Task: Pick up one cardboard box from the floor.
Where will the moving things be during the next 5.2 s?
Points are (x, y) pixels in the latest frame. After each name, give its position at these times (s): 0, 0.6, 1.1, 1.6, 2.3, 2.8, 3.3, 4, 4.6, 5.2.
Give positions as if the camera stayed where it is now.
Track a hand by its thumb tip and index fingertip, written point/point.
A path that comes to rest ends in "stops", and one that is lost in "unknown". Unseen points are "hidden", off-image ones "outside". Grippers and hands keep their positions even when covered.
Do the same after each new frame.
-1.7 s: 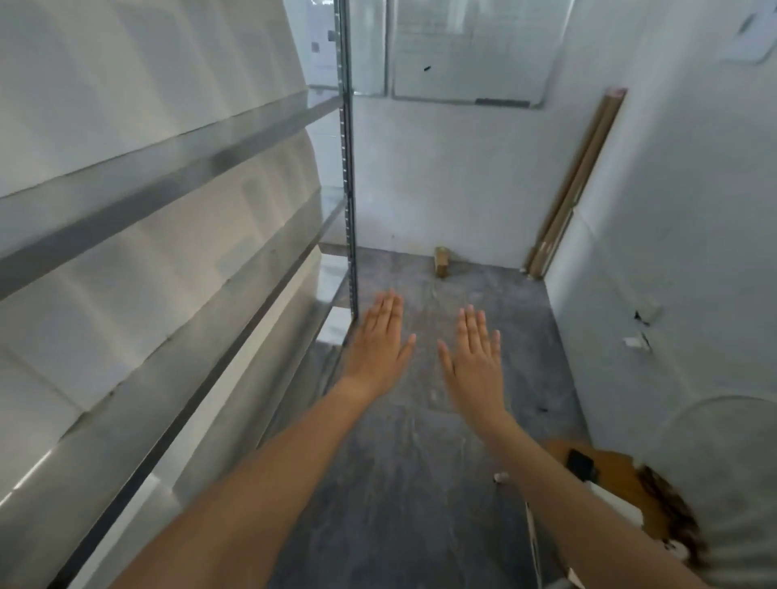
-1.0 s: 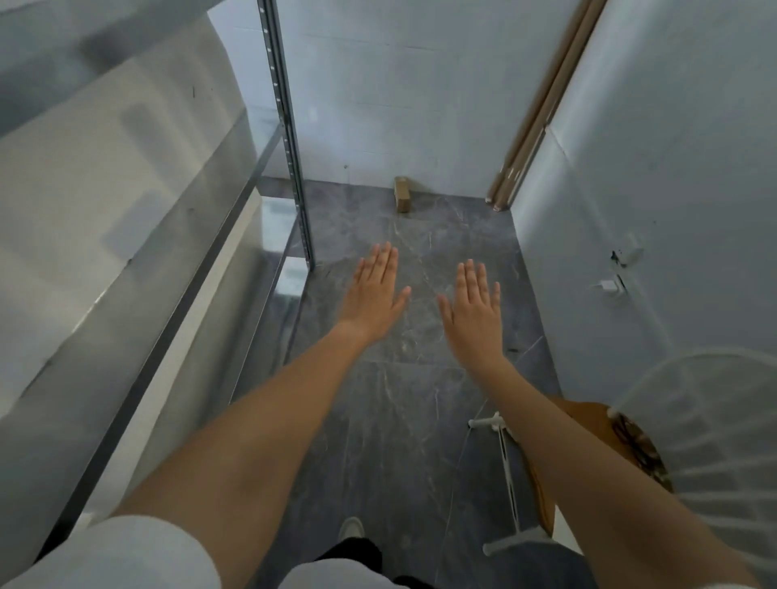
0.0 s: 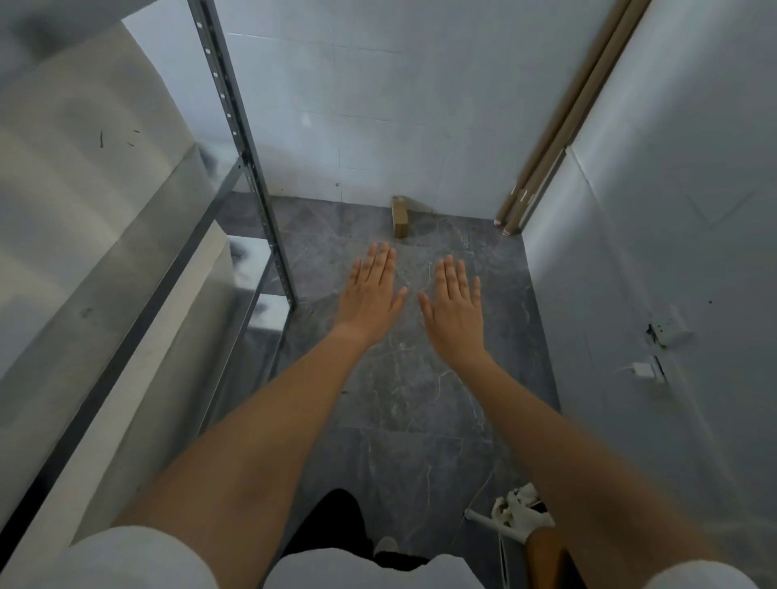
long cardboard box with green 泰安 note: (399, 216) (399, 216) (399, 216) (399, 216) (399, 216) (399, 216) (399, 216) (404, 210) (409, 165) (416, 65)
left hand: (402, 285)/(386, 247) (372, 180)/(362, 156) (394, 144)/(386, 125) (404, 110)/(394, 98) (399, 82)/(390, 81) (403, 96)/(399, 103) (390, 174)/(387, 178) (396, 198)/(397, 206) (399, 148)/(399, 158) (406, 43)/(401, 55)
right hand: (423, 292)/(445, 262) (396, 192)/(414, 174) (408, 151)/(423, 137) (418, 116)/(429, 104) (417, 97)/(422, 90) (425, 106)/(427, 108) (414, 183)/(415, 186) (407, 198)/(406, 204) (413, 152)/(409, 161) (420, 48)/(413, 60)

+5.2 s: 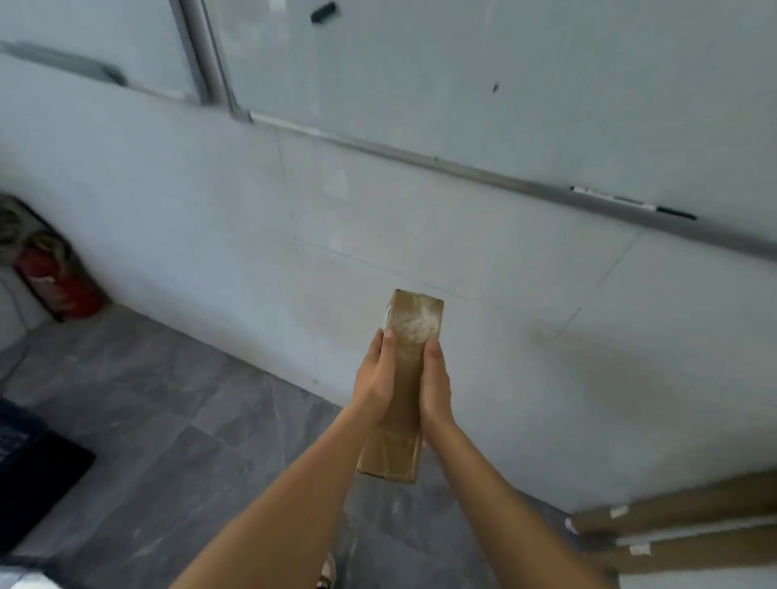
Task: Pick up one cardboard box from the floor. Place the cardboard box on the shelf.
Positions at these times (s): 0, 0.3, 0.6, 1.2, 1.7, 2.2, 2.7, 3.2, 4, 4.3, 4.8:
long cardboard box with green 泰安 note: (404, 384) (446, 257) (582, 13) outside outside outside outside outside outside outside outside
left hand: (388, 327)/(386, 326) (420, 165)/(422, 174) outside outside outside outside outside outside outside outside outside
right hand: (427, 338)/(417, 337) (499, 170)/(470, 181) outside outside outside outside outside outside outside outside outside

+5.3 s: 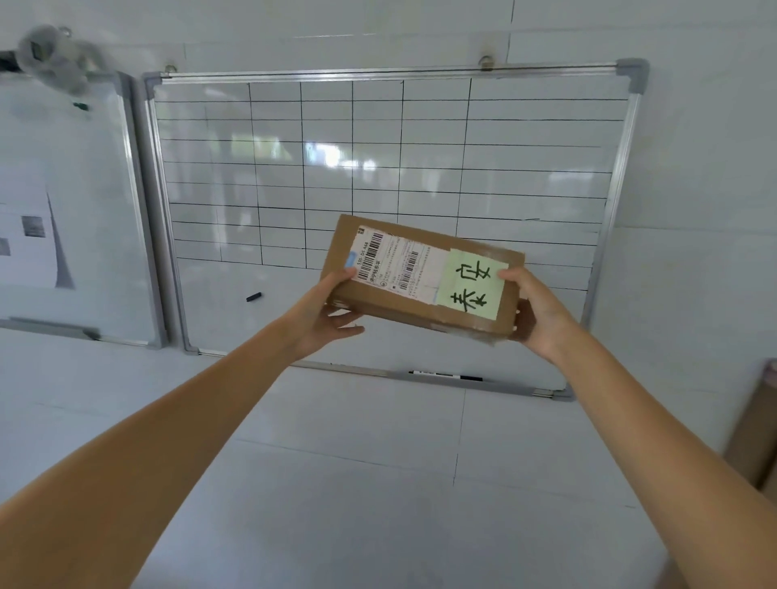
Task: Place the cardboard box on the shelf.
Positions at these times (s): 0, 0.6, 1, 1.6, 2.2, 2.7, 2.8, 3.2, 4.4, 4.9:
long cardboard box with green 泰安 note: (422, 276) (397, 297) (446, 266) (453, 286) (329, 287) (156, 286) (110, 295) outside hidden hidden
left hand: (358, 275)/(355, 279) (377, 224)/(356, 228) (418, 239)/(415, 221) (416, 251)/(412, 224) (283, 258)/(285, 233) (91, 257)/(96, 231) (41, 266)/(45, 240) outside unknown
right hand: (492, 276)/(489, 282) (406, 327)/(418, 319) (453, 279)/(458, 274) (493, 259)/(469, 264) (371, 253)/(340, 258) (199, 245)/(177, 247) (155, 251)/(134, 253) outside unknown

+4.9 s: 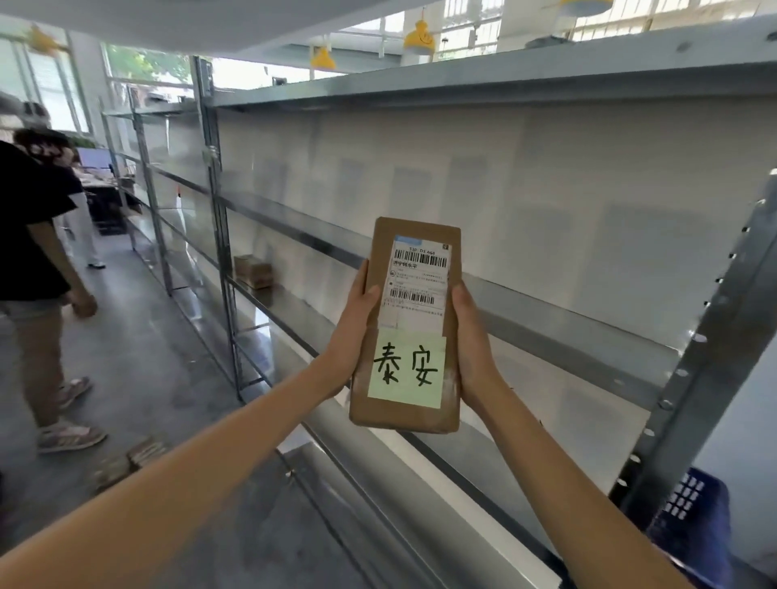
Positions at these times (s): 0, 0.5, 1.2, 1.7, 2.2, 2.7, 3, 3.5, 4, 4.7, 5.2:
long cardboard box with green 泰安 note: (409, 324) (373, 275) (274, 252) (211, 228) (192, 208) (164, 213) (136, 204) (154, 199) (178, 190) stops
left hand: (384, 287)/(397, 263) (352, 247)/(354, 228) (252, 227)/(241, 215) (187, 204)/(181, 194) (171, 190)/(165, 181) (146, 194)/(138, 185) (118, 189)/(112, 178) (137, 183)/(136, 177) (163, 175)/(167, 171) (161, 180)/(169, 174) (160, 182)/(168, 176)
right hand: (452, 284)/(429, 280) (398, 245)/(383, 245) (292, 228)/(278, 232) (230, 207)/(218, 209) (206, 188)/(196, 192) (179, 197)/(168, 200) (151, 190)/(141, 192) (167, 184)/(163, 188) (190, 177)/(189, 180) (177, 179)/(181, 179) (181, 180)/(190, 178)

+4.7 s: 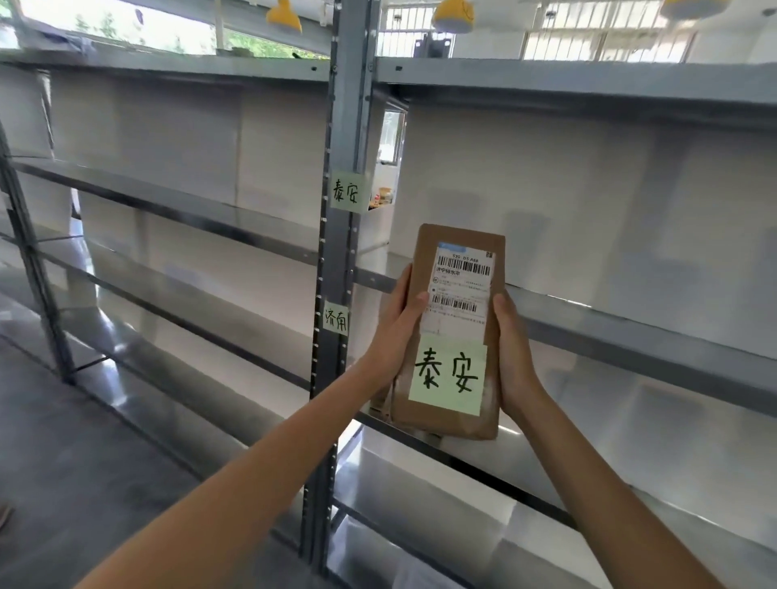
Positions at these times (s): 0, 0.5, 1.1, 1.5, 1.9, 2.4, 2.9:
long cardboard box with green 泰安 note: (450, 332) (450, 323) (464, 285) (477, 262) (475, 262) (464, 268) (459, 266)
left hand: (426, 295)/(423, 270) (428, 302)/(415, 272) (426, 285)/(424, 296) (421, 239)/(408, 249) (421, 225)/(427, 235) (423, 233)/(422, 245) (408, 233)/(406, 240)
right hand: (492, 293)/(472, 285) (481, 290)/(481, 277) (532, 238)/(531, 238) (539, 247)/(536, 254) (534, 249)/(539, 271) (515, 262)/(514, 267) (501, 262)/(504, 273)

